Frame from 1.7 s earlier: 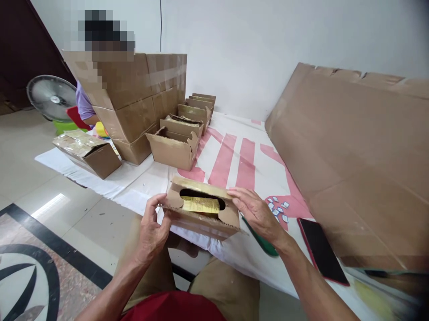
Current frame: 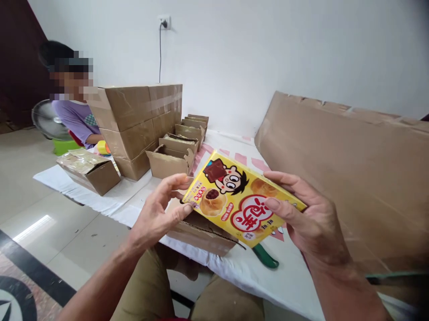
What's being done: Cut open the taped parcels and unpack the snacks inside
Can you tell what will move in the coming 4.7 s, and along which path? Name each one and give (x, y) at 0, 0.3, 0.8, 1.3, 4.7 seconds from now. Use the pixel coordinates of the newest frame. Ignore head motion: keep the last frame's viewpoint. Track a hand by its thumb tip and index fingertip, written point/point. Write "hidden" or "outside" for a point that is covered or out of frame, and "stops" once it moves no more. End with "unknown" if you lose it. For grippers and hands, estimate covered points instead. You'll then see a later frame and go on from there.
taped cardboard box: (203, 235) (203, 235) (203, 235) (203, 235) (210, 214)
yellow snack box: (241, 199) (238, 184) (254, 139) (147, 144) hidden
left hand: (190, 204)/(188, 179) (199, 185)/(194, 161) (199, 154)/(196, 129) (139, 161)/(137, 142) unknown
right hand: (262, 195)/(261, 177) (273, 190)/(268, 157) (276, 157)/(279, 131) (176, 149)/(182, 122) (231, 184)/(229, 186)

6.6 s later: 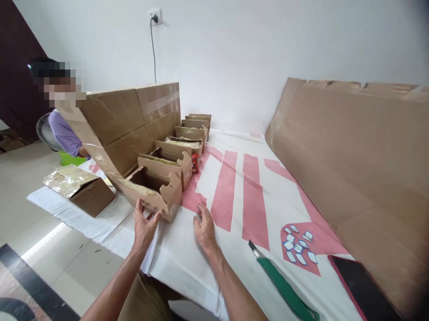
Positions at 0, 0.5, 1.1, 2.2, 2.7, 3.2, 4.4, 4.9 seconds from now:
taped cardboard box: (151, 188) (165, 173) (158, 175) stops
green utility knife: (283, 285) (283, 285) (283, 285) (283, 285) (283, 285) (283, 285) (269, 267) (241, 247)
taped cardboard box with creased flaps: (79, 188) (79, 188) (79, 188) (80, 187) (92, 203) (179, 233) (192, 246) (192, 245)
left hand: (162, 208)/(142, 197) (175, 188)/(159, 179) (96, 217)/(89, 204) (78, 190)/(81, 193) (88, 200)/(93, 203) (200, 263)/(197, 264) (158, 231)/(159, 234) (158, 231)/(159, 237)
right hand: (197, 217)/(196, 204) (198, 218)/(196, 205) (197, 212)/(196, 204) (196, 213)/(194, 208) (194, 213)/(192, 208) (225, 230)/(224, 221) (273, 276)/(269, 263) (240, 256)/(235, 242)

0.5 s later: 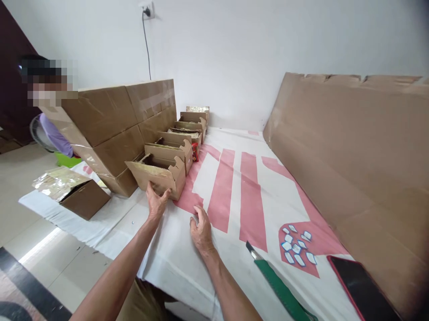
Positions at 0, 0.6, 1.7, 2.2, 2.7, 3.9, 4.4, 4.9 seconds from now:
green utility knife: (280, 287) (280, 287) (280, 287) (280, 287) (280, 287) (266, 269) (235, 251) (190, 237)
taped cardboard box with creased flaps: (72, 192) (72, 192) (71, 190) (82, 207) (172, 237) (185, 250) (185, 249) (177, 250)
left hand: (170, 189)/(153, 180) (86, 222)/(79, 208) (68, 193)/(72, 197) (77, 204)/(83, 207) (189, 271)/(187, 272) (149, 235)/(151, 238) stops
right hand: (194, 219)/(192, 206) (192, 213)/(192, 205) (192, 214)/(190, 209) (189, 214)/(188, 209) (220, 233)/(219, 223) (270, 279)/(266, 265) (234, 262)/(229, 245) (195, 241)/(190, 238)

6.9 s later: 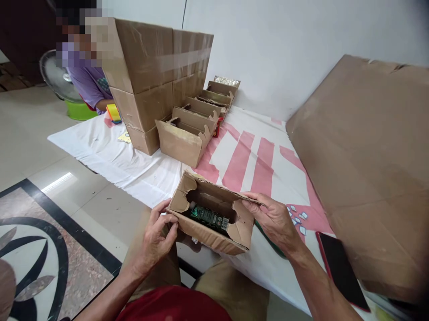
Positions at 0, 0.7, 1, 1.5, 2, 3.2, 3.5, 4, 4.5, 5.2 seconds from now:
taped cardboard box with creased flaps: (211, 214) (215, 202) (215, 205) (220, 205) (219, 212) (219, 212) (219, 212) (219, 212) (219, 212) (219, 207)
green drink carton: (209, 218) (209, 218) (201, 205) (214, 194) (231, 221) (162, 146) (150, 160) (166, 162) (170, 161) (177, 160)
left hand: (173, 221)/(177, 222) (178, 210)/(183, 210) (179, 212)/(185, 213) (179, 210)/(185, 210) (213, 227)/(193, 185) (160, 147)/(154, 142) (151, 162)/(145, 151) (161, 160)/(162, 160) unknown
right hand: (243, 199)/(237, 197) (237, 188)/(230, 184) (215, 215)/(208, 209) (222, 205)/(212, 190) (233, 223)/(214, 188) (213, 169)/(207, 142) (191, 174)/(178, 153) (222, 182)/(217, 174) (271, 202)/(264, 194) (249, 239)/(260, 211)

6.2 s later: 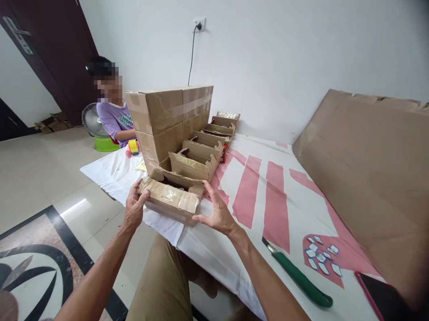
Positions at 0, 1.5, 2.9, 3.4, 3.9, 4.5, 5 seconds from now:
taped cardboard box with creased flaps: (172, 195) (177, 188) hidden hidden hidden (180, 180) (180, 180)
left hand: (149, 189)/(143, 179) (181, 202)/(163, 191) unknown
right hand: (192, 219)/(203, 181) (212, 209)/(213, 201) (214, 208)/(213, 202) (215, 208)/(213, 202) (214, 207)/(213, 202) outside/(112, 308) (154, 227)/(155, 210)

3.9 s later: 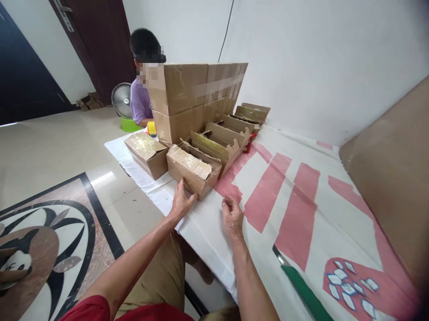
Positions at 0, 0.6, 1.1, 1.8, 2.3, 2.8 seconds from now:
cardboard parcel with glossy tape: (147, 153) (147, 153) (147, 153) (133, 156) (149, 183) (211, 221)
right hand: (224, 202)/(224, 196) (110, 299)/(106, 271) (160, 208)/(163, 192) (137, 187)/(147, 168) (163, 234)/(171, 205) (227, 273)/(240, 254)

